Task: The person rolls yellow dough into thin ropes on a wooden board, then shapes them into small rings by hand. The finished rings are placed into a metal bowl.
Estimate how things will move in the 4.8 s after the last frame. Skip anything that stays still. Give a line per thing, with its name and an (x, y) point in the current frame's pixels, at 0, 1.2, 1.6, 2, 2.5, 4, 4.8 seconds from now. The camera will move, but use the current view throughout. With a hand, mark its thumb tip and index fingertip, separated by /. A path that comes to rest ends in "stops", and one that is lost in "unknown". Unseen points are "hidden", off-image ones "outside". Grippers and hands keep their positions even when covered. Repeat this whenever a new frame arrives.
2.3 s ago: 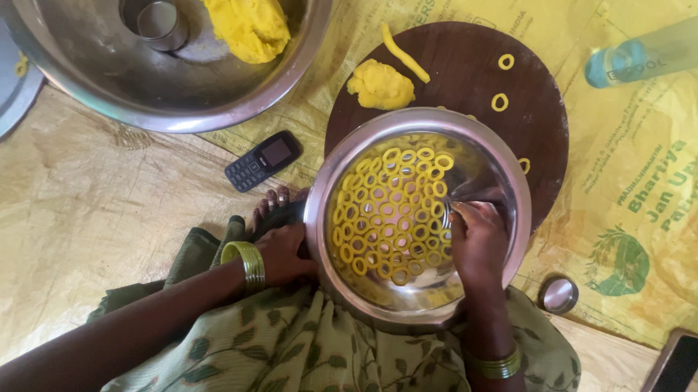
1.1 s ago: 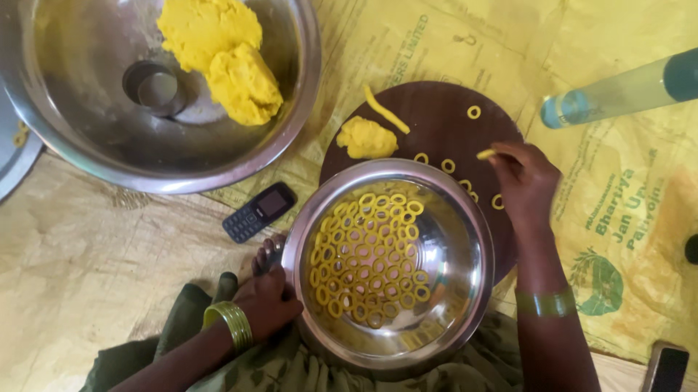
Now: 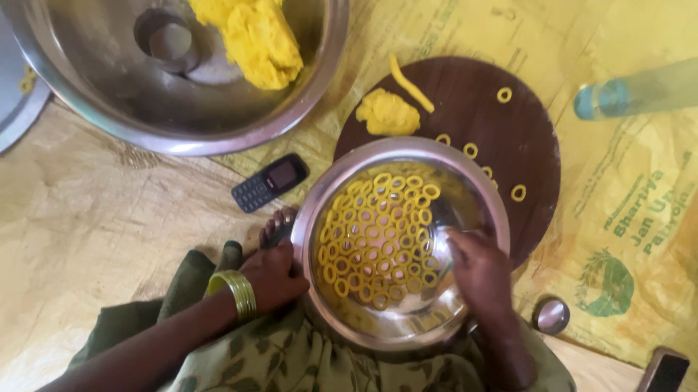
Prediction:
steel bowl of dough rings: (399, 242) (395, 242) (394, 242) (395, 243) (378, 236) (375, 232) (364, 224)
yellow dough ring: (504, 95) (460, 187) (423, 223) hidden hidden hidden hidden
left hand: (306, 280)/(290, 263) (300, 277)/(285, 257) (297, 277)/(282, 259) (297, 280)/(280, 260) (276, 270)/(267, 254) (271, 268)/(262, 245) (261, 258)/(251, 238)
right hand: (448, 242)/(446, 230) (468, 194)/(473, 185) (429, 224)/(431, 212) (432, 227)/(431, 212) (520, 160)/(524, 145) (423, 208)/(414, 188) (461, 134)/(461, 122)

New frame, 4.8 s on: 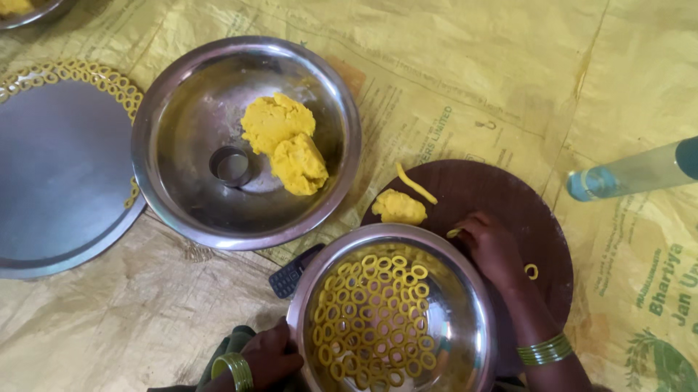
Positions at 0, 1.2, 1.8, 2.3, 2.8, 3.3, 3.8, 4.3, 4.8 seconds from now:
yellow dough ring: (531, 271) (531, 271) (520, 268) (455, 307) (422, 309) hidden hidden hidden hidden
yellow dough ring: (489, 266) (489, 266) (489, 266) (489, 266) (489, 266) (489, 266) (496, 270) (510, 272) (510, 273)
right hand: (464, 234)/(461, 225) (440, 299)/(432, 280) (528, 269)/(526, 256) (465, 313)/(465, 297) (437, 316)/(424, 300) (507, 269)/(512, 255) (508, 276)/(512, 268) (527, 281)/(522, 269) (530, 278)/(526, 268)

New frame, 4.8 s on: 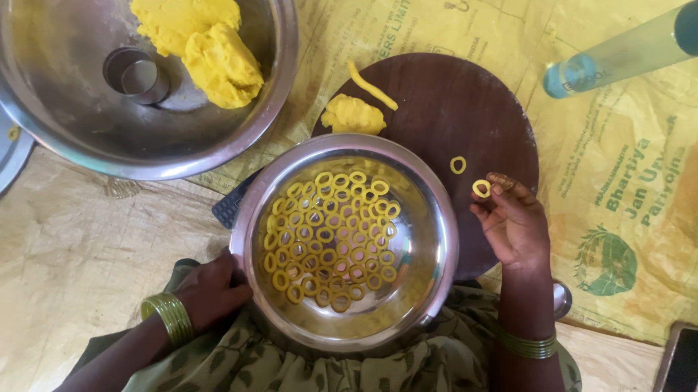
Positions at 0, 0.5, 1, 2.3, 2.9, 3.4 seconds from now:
yellow dough ring: (481, 188) (384, 233) hidden hidden hidden hidden
yellow dough ring: (458, 164) (458, 164) (458, 164) (439, 194) hidden hidden
left hand: (249, 290)/(237, 273) (245, 292)/(233, 273) (248, 294)/(237, 274) (248, 293)/(236, 270) (254, 294)/(241, 277) (253, 297)/(247, 261)
right hand: (498, 188)/(495, 178) (393, 236)/(392, 221) (397, 227)/(389, 207) (441, 204)/(447, 191) (391, 200)/(393, 193) (459, 211)/(471, 188)

